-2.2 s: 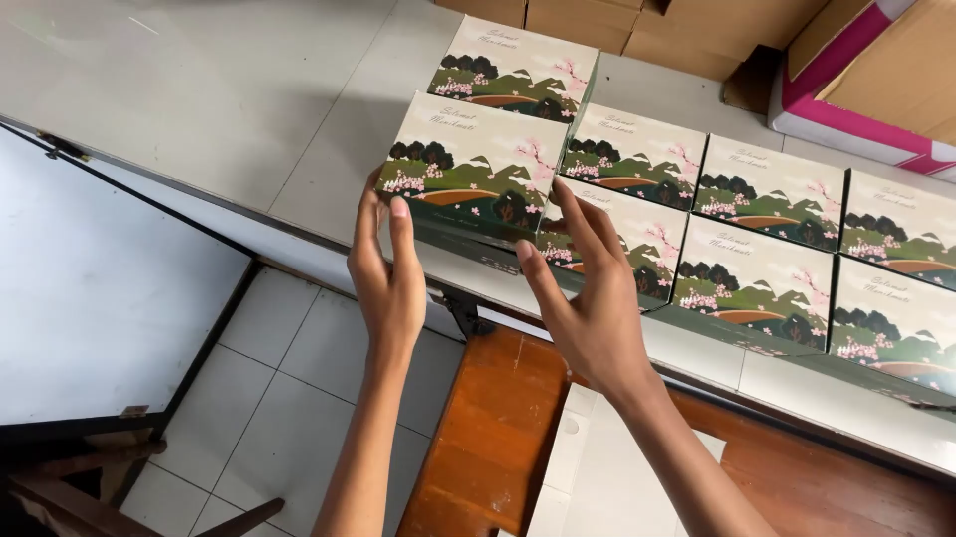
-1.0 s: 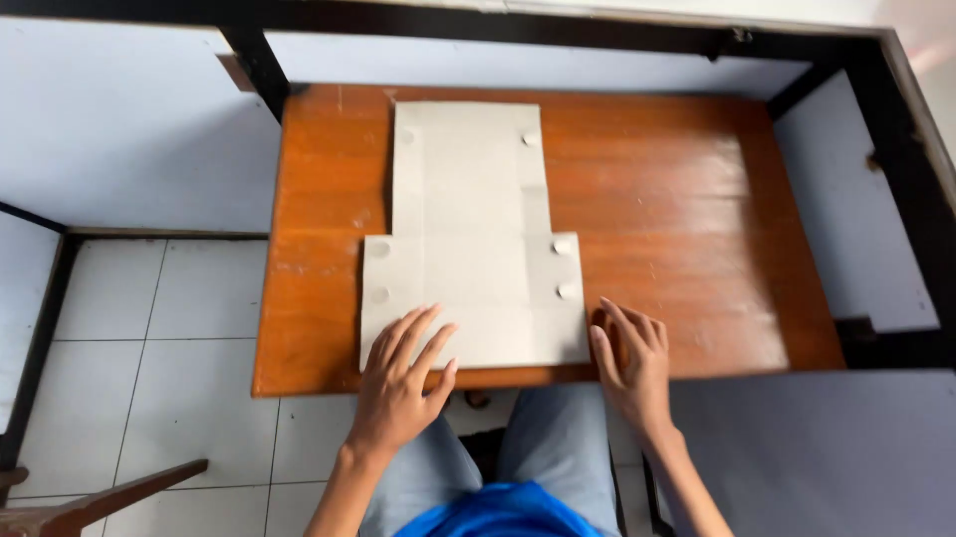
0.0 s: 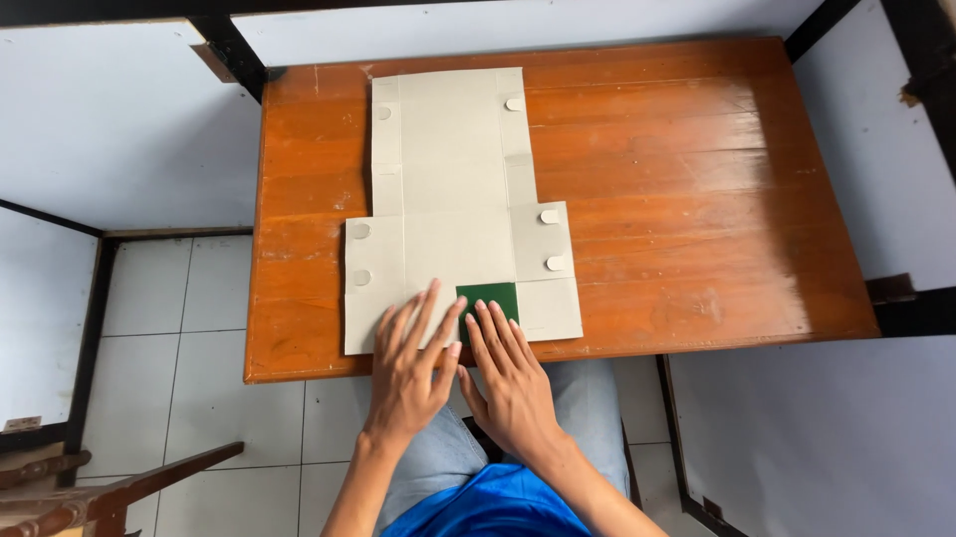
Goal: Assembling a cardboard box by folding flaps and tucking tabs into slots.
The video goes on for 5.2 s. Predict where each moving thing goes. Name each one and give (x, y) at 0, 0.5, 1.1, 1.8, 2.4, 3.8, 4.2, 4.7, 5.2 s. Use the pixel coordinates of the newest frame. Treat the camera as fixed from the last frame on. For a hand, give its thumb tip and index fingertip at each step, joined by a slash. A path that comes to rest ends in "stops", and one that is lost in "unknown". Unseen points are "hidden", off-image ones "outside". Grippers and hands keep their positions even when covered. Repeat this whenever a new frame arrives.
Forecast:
left hand: (456, 343)/(462, 300) (465, 331)/(471, 293) (458, 333)/(460, 294) (374, 361)/(339, 322) (453, 371)/(439, 322) (405, 233)/(414, 217) (441, 253)/(441, 225) (439, 228)/(445, 214) (466, 250)/(473, 218)
right hand: (457, 365)/(467, 316) (484, 346)/(497, 289) (468, 400)/(487, 337) (400, 374)/(403, 312) (452, 386)/(445, 331) (588, 259)/(582, 230) (559, 257)/(561, 221) (533, 229)/(498, 215) (488, 231)/(483, 208)

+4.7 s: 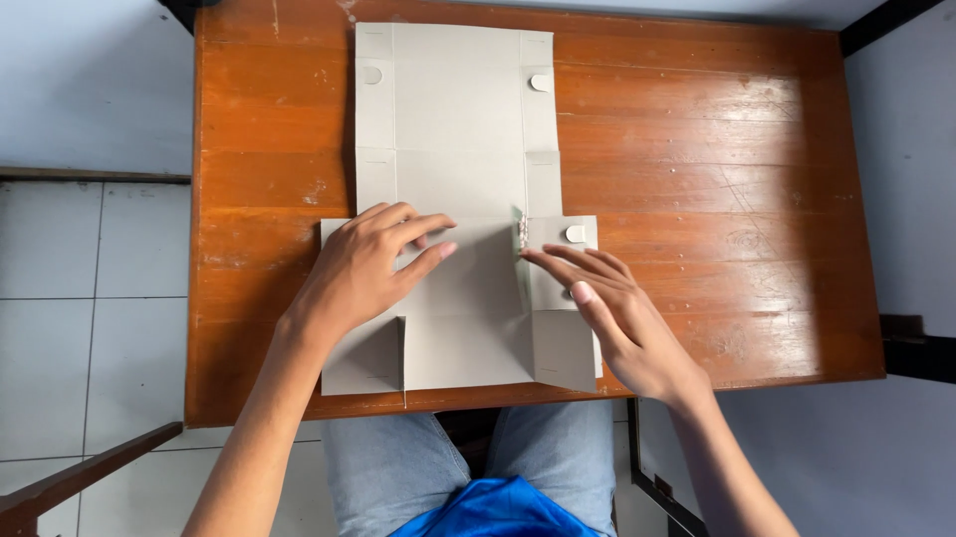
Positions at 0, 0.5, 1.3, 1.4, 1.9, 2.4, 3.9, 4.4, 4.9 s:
left hand: (448, 251)/(454, 230) (476, 274)/(485, 232) (472, 275)/(492, 222) (475, 275)/(495, 223) (328, 281)/(309, 236) (345, 312)/(301, 268) (404, 278)/(416, 247) (396, 281)/(411, 243) (352, 309)/(450, 276)
right hand: (586, 284)/(533, 251) (521, 274)/(506, 231) (516, 355)/(520, 302) (515, 359)/(520, 304) (439, 392)/(408, 332) (441, 384)/(406, 329) (425, 365)/(385, 315) (439, 372)/(404, 316) (585, 313)/(558, 281)

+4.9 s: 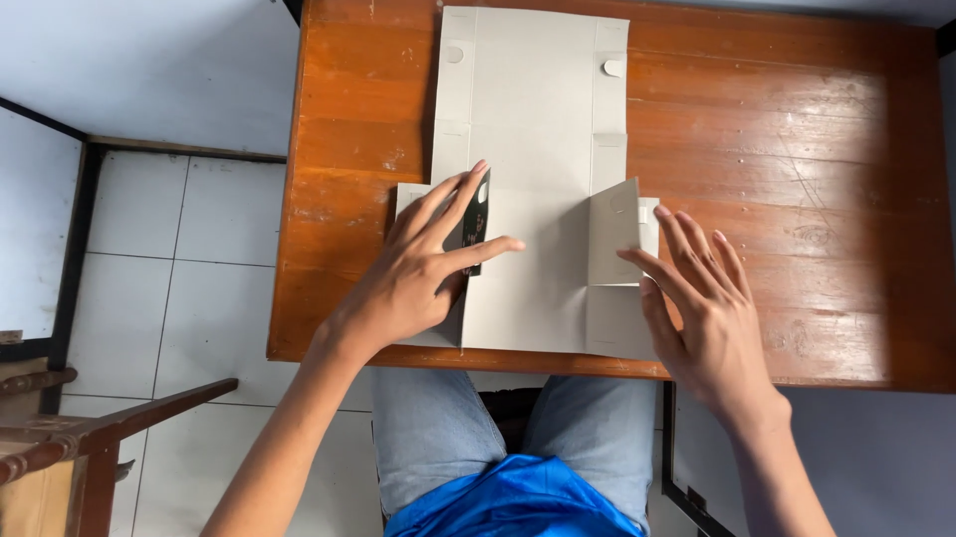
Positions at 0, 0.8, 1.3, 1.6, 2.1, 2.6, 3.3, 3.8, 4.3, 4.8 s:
cardboard box blank, grey inside and green outside: (530, 188) (530, 190) (530, 184) (530, 175) (538, 165) (551, 158) (566, 151) (563, 150) stops
left hand: (425, 265)/(522, 237) (466, 353)/(456, 255) (463, 325)/(444, 252) (464, 275)/(484, 221) (549, 292)/(605, 229) (563, 285)/(632, 240) (586, 268)/(631, 232) (586, 270)/(629, 235) (584, 272)/(621, 225) (584, 261)/(624, 251)
right hand: (650, 283)/(624, 252) (626, 329)/(637, 267) (594, 332)/(617, 306) (604, 286)/(616, 272) (597, 282)/(611, 261) (680, 267)/(691, 241) (634, 260)/(626, 278) (624, 262)/(623, 280) stops

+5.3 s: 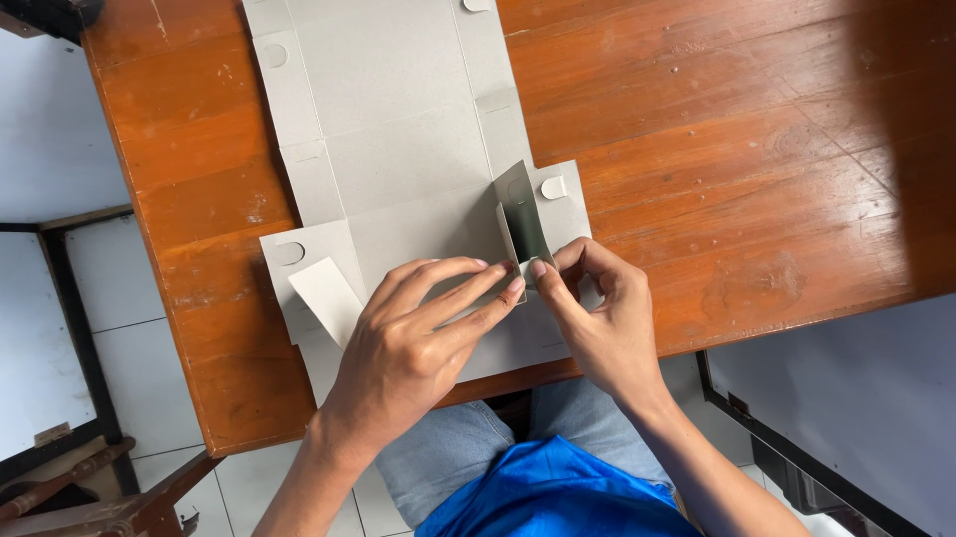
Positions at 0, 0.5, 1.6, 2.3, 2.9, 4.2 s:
cardboard box blank, grey inside and green outside: (411, 167) (408, 168) (401, 180) (340, 234) (322, 242) (322, 216)
left hand: (484, 299)/(521, 283) (484, 303)/(524, 287) (456, 345)/(468, 330) (320, 383)/(268, 339) (287, 360)/(247, 328) (306, 323)/(336, 329)
right hand: (536, 261)/(549, 296) (530, 268)/(544, 299) (518, 259)/(561, 289) (478, 263)/(487, 249) (334, 370)/(317, 328) (359, 348)/(322, 315)

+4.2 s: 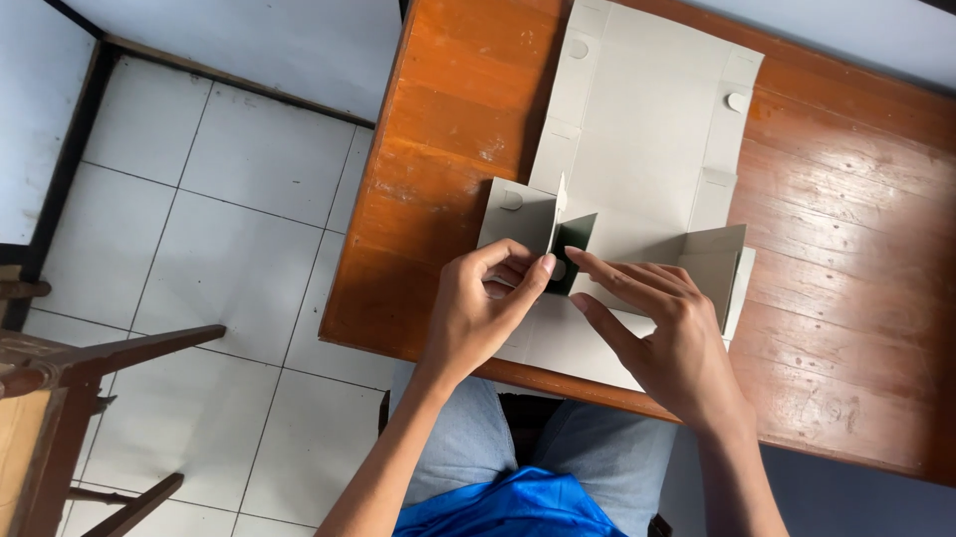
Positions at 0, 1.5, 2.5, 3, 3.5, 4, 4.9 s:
left hand: (553, 261)/(547, 279) (556, 260)/(542, 287) (552, 279)/(547, 282) (563, 276)/(559, 294) (581, 286)/(554, 288) (569, 280)/(560, 291) (558, 269)/(539, 287)
right hand: (582, 303)/(569, 261) (589, 286)/(565, 239) (584, 266)/(567, 247) (584, 279)/(567, 245) (587, 285)/(581, 198) (588, 279)/(577, 154) (716, 298)/(757, 347)

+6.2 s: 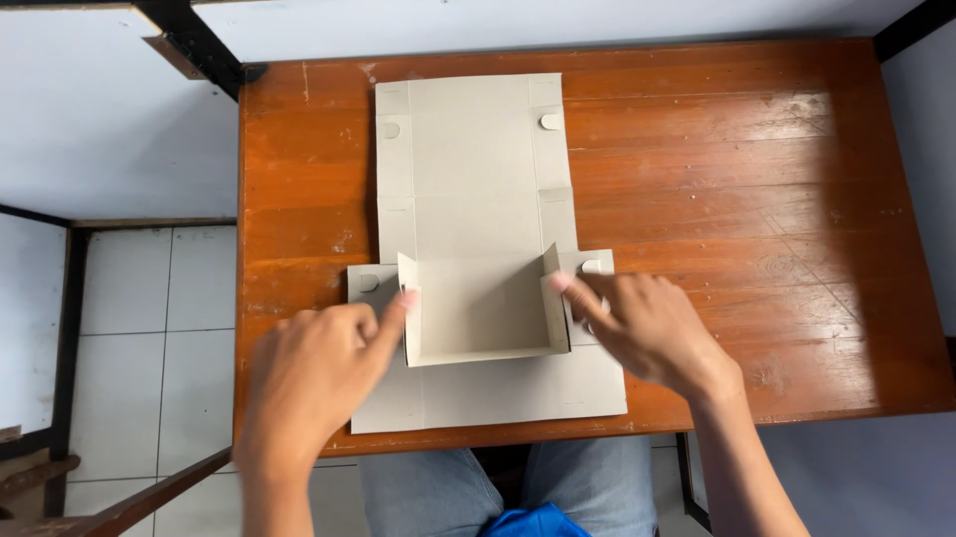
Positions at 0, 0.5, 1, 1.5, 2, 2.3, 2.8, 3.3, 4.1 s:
left hand: (413, 304)/(365, 381) (483, 227)/(481, 227) (509, 208)/(476, 217) (503, 231)/(476, 218) (504, 230)/(477, 215) (504, 225)/(477, 214) (426, 149)/(432, 138) (384, 270)/(377, 242) (385, 265)/(382, 211)
right hand: (553, 289)/(593, 336) (570, 248)/(577, 215) (574, 246)/(523, 216) (575, 241)/(535, 219) (579, 267)/(570, 270) (583, 268)/(569, 267) (569, 212)/(522, 194) (481, 271)/(439, 253) (482, 286)/(438, 252)

